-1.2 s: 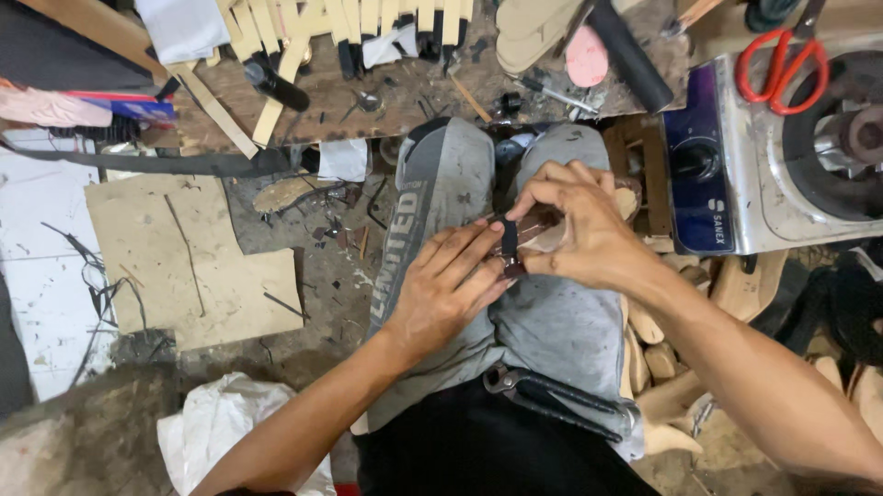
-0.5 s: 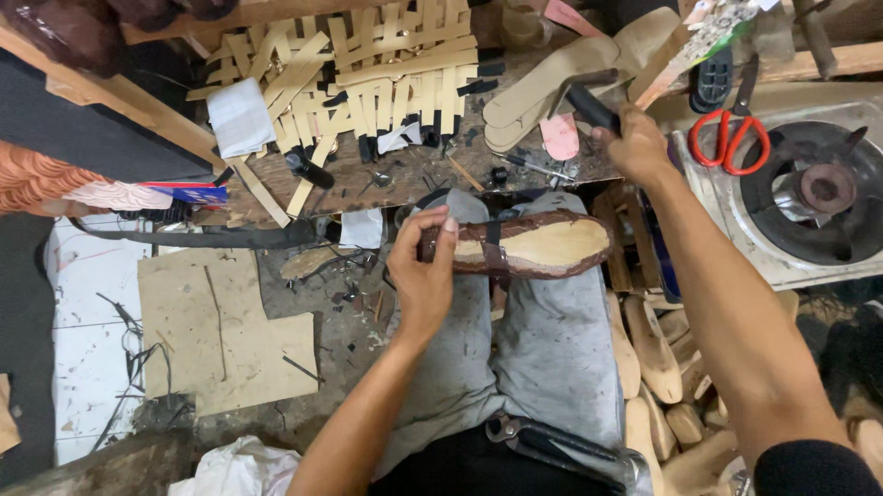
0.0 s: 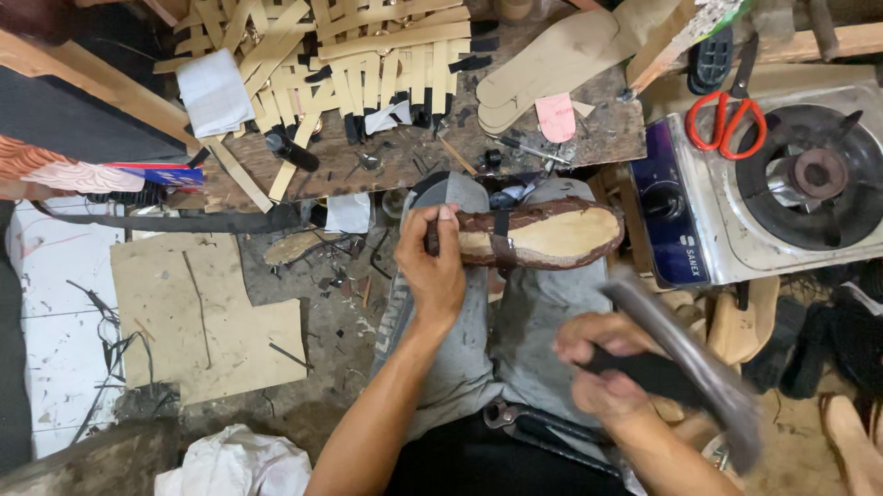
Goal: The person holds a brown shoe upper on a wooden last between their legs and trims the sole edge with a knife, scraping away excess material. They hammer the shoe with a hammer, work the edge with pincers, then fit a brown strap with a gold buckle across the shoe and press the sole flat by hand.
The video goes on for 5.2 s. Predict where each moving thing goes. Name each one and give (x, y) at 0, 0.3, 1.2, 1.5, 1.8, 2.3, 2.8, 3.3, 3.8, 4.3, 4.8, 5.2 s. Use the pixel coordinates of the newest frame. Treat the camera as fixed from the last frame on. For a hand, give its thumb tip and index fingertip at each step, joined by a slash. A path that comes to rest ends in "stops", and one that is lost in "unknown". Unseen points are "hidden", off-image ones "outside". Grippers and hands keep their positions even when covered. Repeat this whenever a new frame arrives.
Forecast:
brown buckled shoe on wooden last: (524, 236) (524, 240) (528, 246) (527, 248) (527, 247) (522, 245) (435, 165) (506, 213) (510, 255) (504, 262) (492, 237) (492, 245)
black-handled hammer: (665, 372) (586, 320) (606, 339) (604, 323) (606, 324) (666, 134) (592, 108) (603, 132) stops
left hand: (446, 212)/(450, 214) (441, 212)/(449, 214) (441, 213)/(451, 216) (442, 215)/(450, 221) (440, 208)/(452, 216) (476, 255)/(513, 207) (417, 224)/(461, 203) (405, 203)/(490, 181) (385, 193)/(420, 166) (382, 209)/(413, 182) (397, 212)/(430, 168) (416, 208)/(446, 174)
right hand: (601, 360)/(587, 317) (554, 324)/(553, 308) (559, 344)/(562, 313) (559, 328)/(560, 306) (563, 333)/(561, 326) (646, 158)/(651, 181) (591, 128)/(616, 103) (511, 318)/(568, 267) (585, 297)/(578, 260) (611, 280)/(569, 254) (580, 283)/(524, 272) (539, 316)/(494, 304)

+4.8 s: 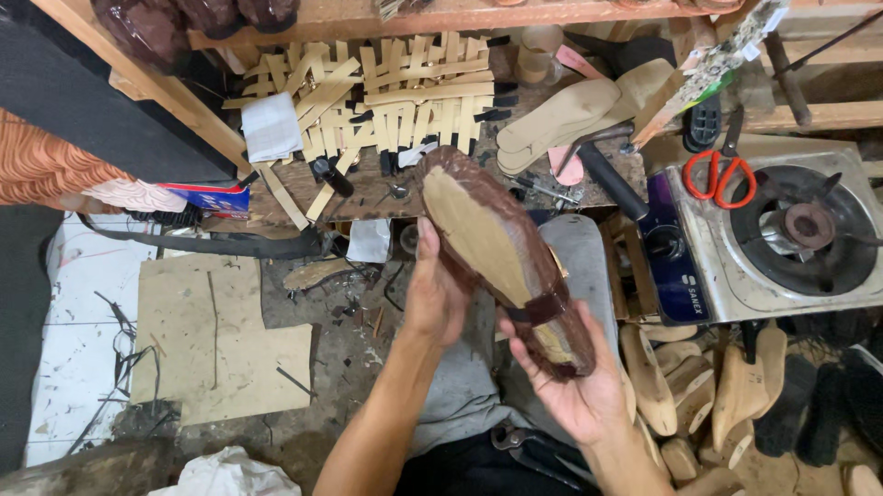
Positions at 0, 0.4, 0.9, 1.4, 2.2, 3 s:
brown buckled shoe on wooden last: (505, 259) (504, 269) (502, 267) (537, 258) (471, 268) (477, 272)
left hand: (422, 227)/(452, 195) (438, 228)/(465, 204) (433, 223)/(481, 201) (437, 236)/(490, 212) (400, 241)/(498, 237) (404, 244)/(501, 242)
right hand: (587, 307)/(533, 296) (547, 340)/(504, 327) (547, 345)/(498, 330) (566, 348)/(560, 304) (491, 399)/(532, 306) (496, 393)/(529, 310)

